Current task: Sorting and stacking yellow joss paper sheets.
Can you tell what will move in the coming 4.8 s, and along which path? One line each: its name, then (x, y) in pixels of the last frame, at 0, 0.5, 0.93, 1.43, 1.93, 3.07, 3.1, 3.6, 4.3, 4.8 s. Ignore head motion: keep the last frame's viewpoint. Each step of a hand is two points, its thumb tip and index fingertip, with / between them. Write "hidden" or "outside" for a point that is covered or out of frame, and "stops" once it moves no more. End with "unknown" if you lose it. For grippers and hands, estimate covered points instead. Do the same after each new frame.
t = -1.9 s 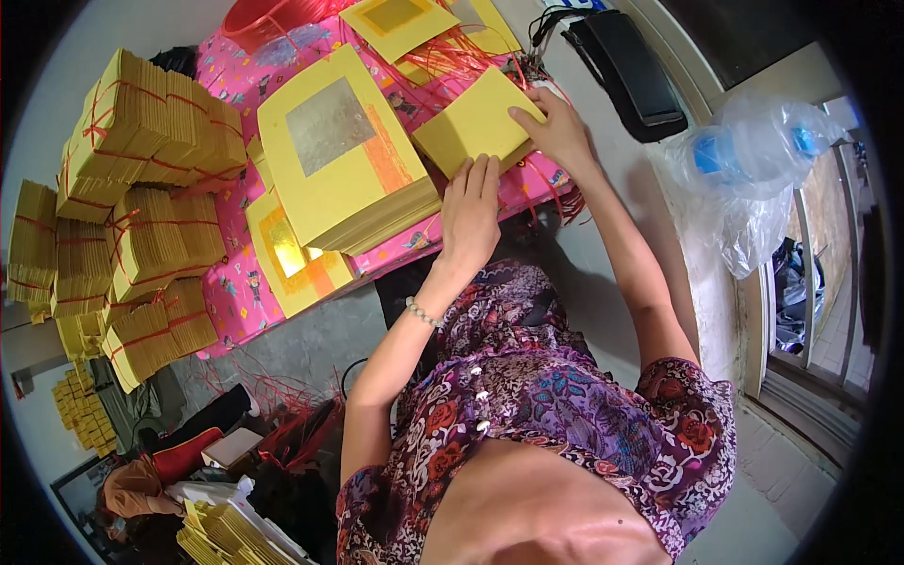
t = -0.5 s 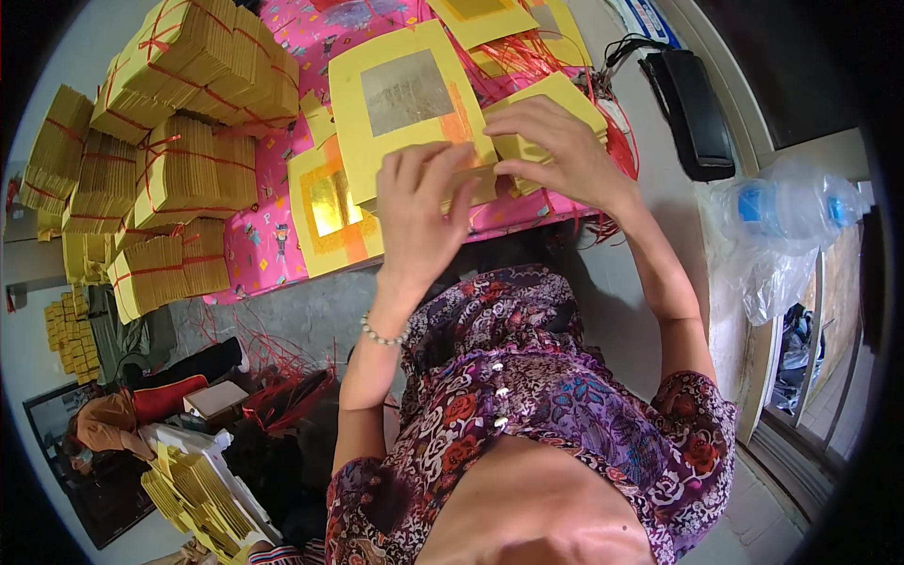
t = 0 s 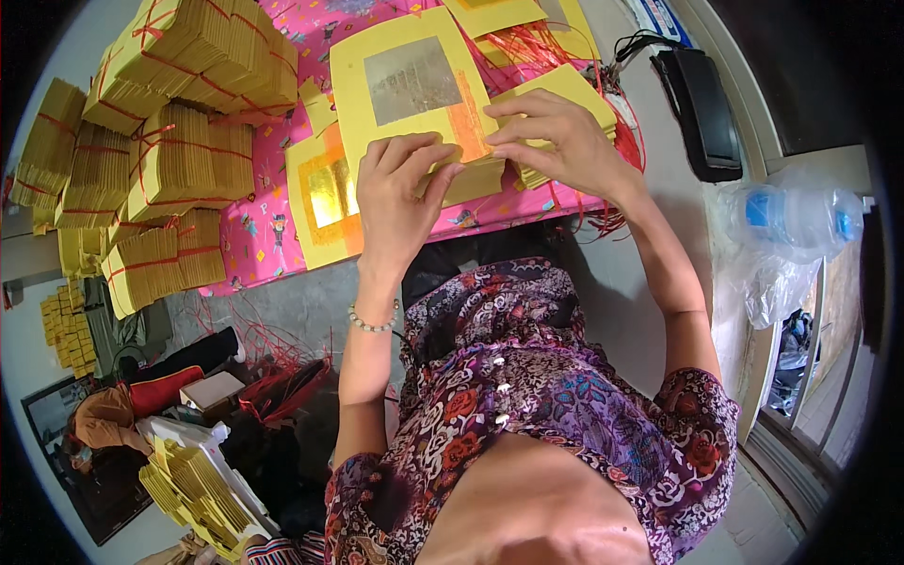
yellow joss paper sheets with silver foil: (412, 93) (413, 93) (409, 83) (362, 45) (413, 86) (438, 72) (441, 73) (457, 74) (477, 87) (498, 117)
left hand: (453, 167)/(448, 149) (453, 163)/(450, 152) (458, 153)/(448, 122) (328, 128)/(323, 106) (349, 127)/(351, 103) (403, 53)/(401, 39) (402, 51)/(402, 36) (408, 49)/(412, 33) (435, 70)/(432, 47) (460, 98)/(455, 67)
right hand: (508, 153)/(503, 136) (503, 146)/(502, 135) (488, 123)/(491, 107) (455, 84)/(474, 6) (457, 131)/outside (454, 103)/(458, 28) (455, 96)/(458, 30) (466, 74)/(459, 49) (490, 101)/(490, 42) (536, 75)/(515, 61)

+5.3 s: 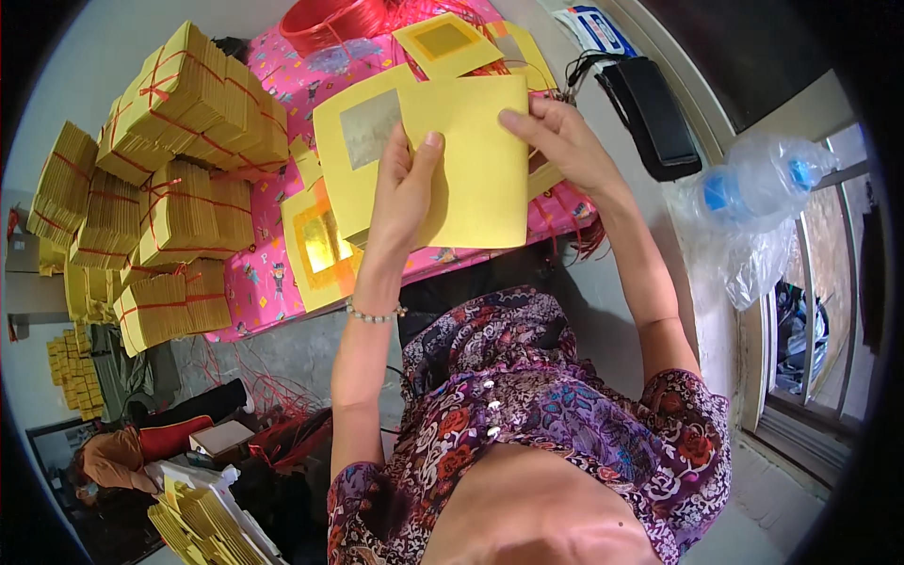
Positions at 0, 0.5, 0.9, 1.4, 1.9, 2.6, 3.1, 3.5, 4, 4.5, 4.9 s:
yellow joss paper sheets with silver foil: (468, 161) (503, 146) (509, 143) (513, 137) (533, 159) (516, 133) (515, 142) (519, 150) (522, 140) stops
left hand: (440, 134)/(441, 108) (468, 115)/(472, 96) (481, 110)/(484, 96) (482, 114)/(482, 93) (512, 129)/(511, 115) (477, 125)/(481, 97) (508, 187)/(512, 170) (509, 197)/(514, 175) (499, 205)/(516, 176) (499, 206)/(512, 173) (511, 209)/(514, 164)
right hand: (509, 109)/(500, 122) (520, 136)/(517, 152) (529, 160)/(528, 174) (536, 188)/(525, 183) (569, 138)/(558, 131) (539, 126)/(545, 122) (542, 141)/(549, 139) (544, 141)/(549, 124) (553, 133)/(548, 125) (581, 184)/(574, 171) (567, 148)/(562, 137)

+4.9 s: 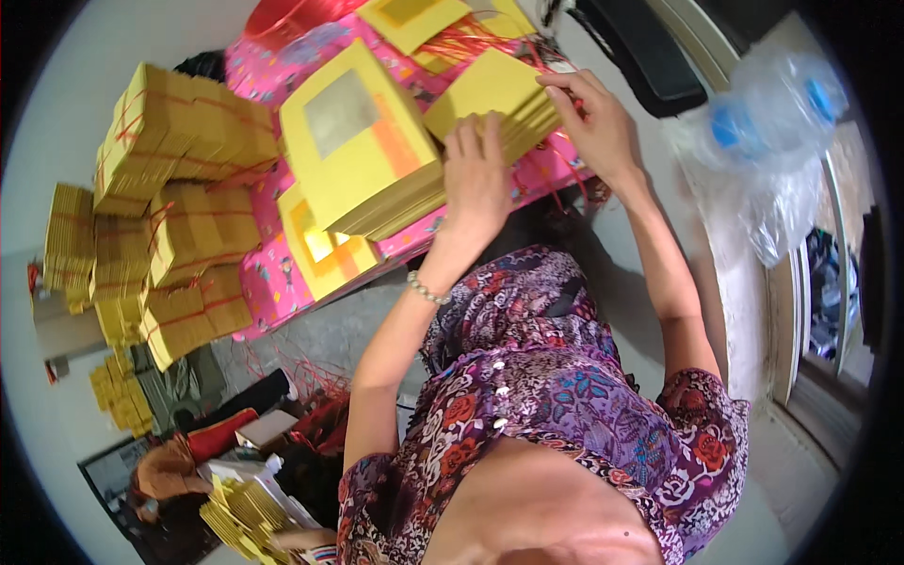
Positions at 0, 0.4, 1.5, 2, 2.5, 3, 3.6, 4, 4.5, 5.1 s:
yellow joss paper sheets with silver foil: (349, 124) (349, 124) (356, 112) (348, 103) (333, 100) (358, 101) (385, 94) (399, 94) (404, 97) (421, 108)
left hand: (504, 167)/(497, 119) (449, 189)/(446, 173) (398, 182)/(391, 171) (360, 170)/(357, 136) (277, 175)/(273, 157) (314, 149)/(312, 123) (332, 98)/(316, 76) (344, 94)/(341, 77) (356, 106)/(331, 77) (376, 116)/(347, 82)
right hand: (554, 93)/(546, 81) (455, 152)/(438, 120) (444, 145)/(445, 130) (405, 131)/(388, 84) (372, 113)/(381, 10) (371, 157)/(351, 39) (368, 102)/(365, 50) (380, 90)/(381, 59) (390, 105)/(382, 51) (409, 110)/(396, 53)

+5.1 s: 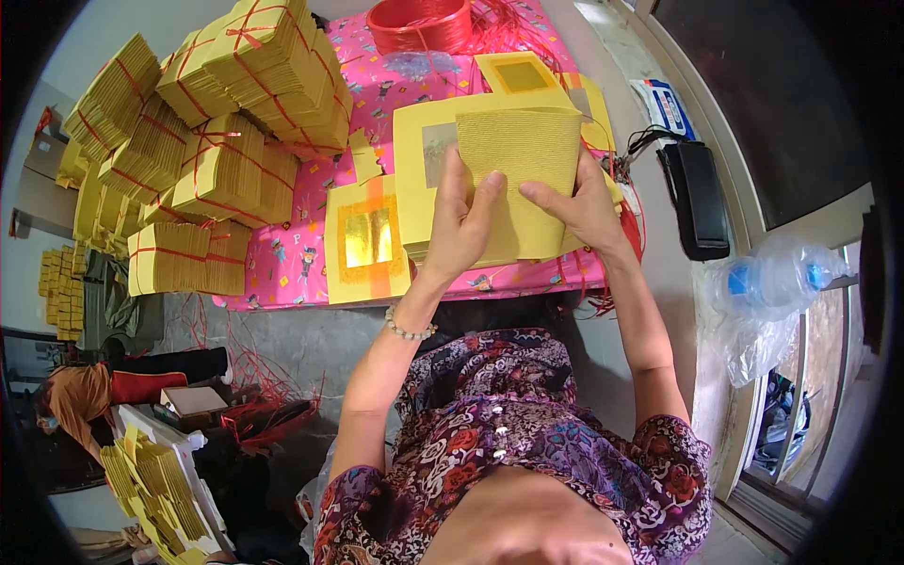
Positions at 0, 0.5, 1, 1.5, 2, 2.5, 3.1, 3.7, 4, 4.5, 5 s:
yellow joss paper sheets with silver foil: (517, 181) (571, 202) (590, 201) (605, 201) (630, 228) (619, 213) (615, 193) (630, 196) (597, 171) (573, 188) (568, 196)
left hand: (502, 174)/(491, 135) (524, 184)/(517, 153) (529, 171)/(522, 150) (531, 178)/(522, 145) (544, 197)/(541, 170) (549, 167)/(545, 149) (555, 152)/(553, 144) (580, 157)/(574, 144) (580, 143)/(568, 121) (561, 168)/(554, 150) (554, 184)/(545, 161)
right hand: (527, 182)/(532, 133) (557, 183)/(549, 162) (561, 186)/(552, 171) (577, 186)/(566, 182) (613, 178)/(598, 178) (585, 210)/(573, 215) (577, 234)/(566, 239) (615, 194)/(609, 184) (607, 172)/(615, 165) (582, 193)/(590, 192) (580, 196)/(602, 175)

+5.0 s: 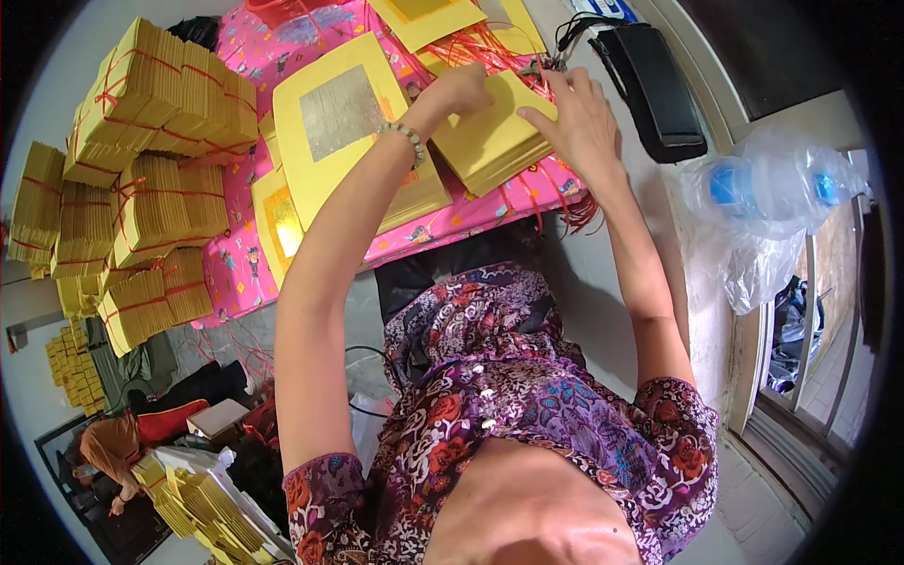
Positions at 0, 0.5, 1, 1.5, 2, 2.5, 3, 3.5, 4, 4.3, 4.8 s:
yellow joss paper sheets with silver foil: (492, 124) (456, 130) stops
yellow joss paper sheets with gold foil: (278, 226) (278, 226) (278, 226) (278, 226) (278, 226) (291, 227) (294, 226) (294, 227) (295, 226) (286, 223) (255, 281)
left hand: (493, 103)/(478, 80) (494, 96)/(482, 70) (421, 174)/(426, 145) (324, 287)/(316, 276) (333, 279)/(315, 259) (339, 268)/(334, 257) (341, 268)/(339, 257) (344, 268)/(341, 259) (348, 268)/(338, 252) (334, 261)/(330, 234) (296, 309)/(296, 292)
right hand: (522, 111)/(544, 82) (499, 140)/(517, 93) (497, 112)/(510, 77) (433, 188)/(422, 178) (364, 264)/(344, 244) (363, 250)/(366, 243) (363, 246)/(368, 242) (364, 247)/(369, 244) (365, 247)/(369, 241) (356, 254)/(345, 238) (332, 283)/(327, 187)

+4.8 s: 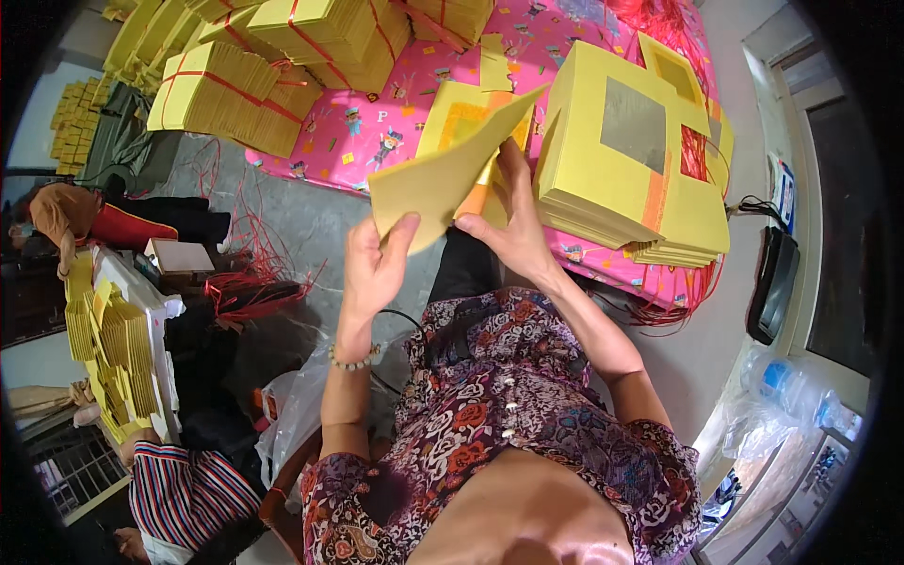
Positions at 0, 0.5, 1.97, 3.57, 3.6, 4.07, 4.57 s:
yellow joss paper sheets with gold foil: (444, 172) (468, 210) (459, 199) (454, 216) (454, 217) (443, 248) (436, 225)
left hand: (410, 219)/(418, 203) (446, 223)/(445, 209) (442, 183)/(448, 161) (439, 215)/(430, 185) (438, 215)/(428, 186) (423, 235)/(414, 196) (420, 211)/(422, 187)
right hand: (457, 221)/(509, 142) (479, 240)/(474, 197) (482, 180)/(464, 184) (484, 202)/(479, 184) (484, 201)/(478, 183) (483, 188)/(478, 199) (467, 202)/(463, 217)

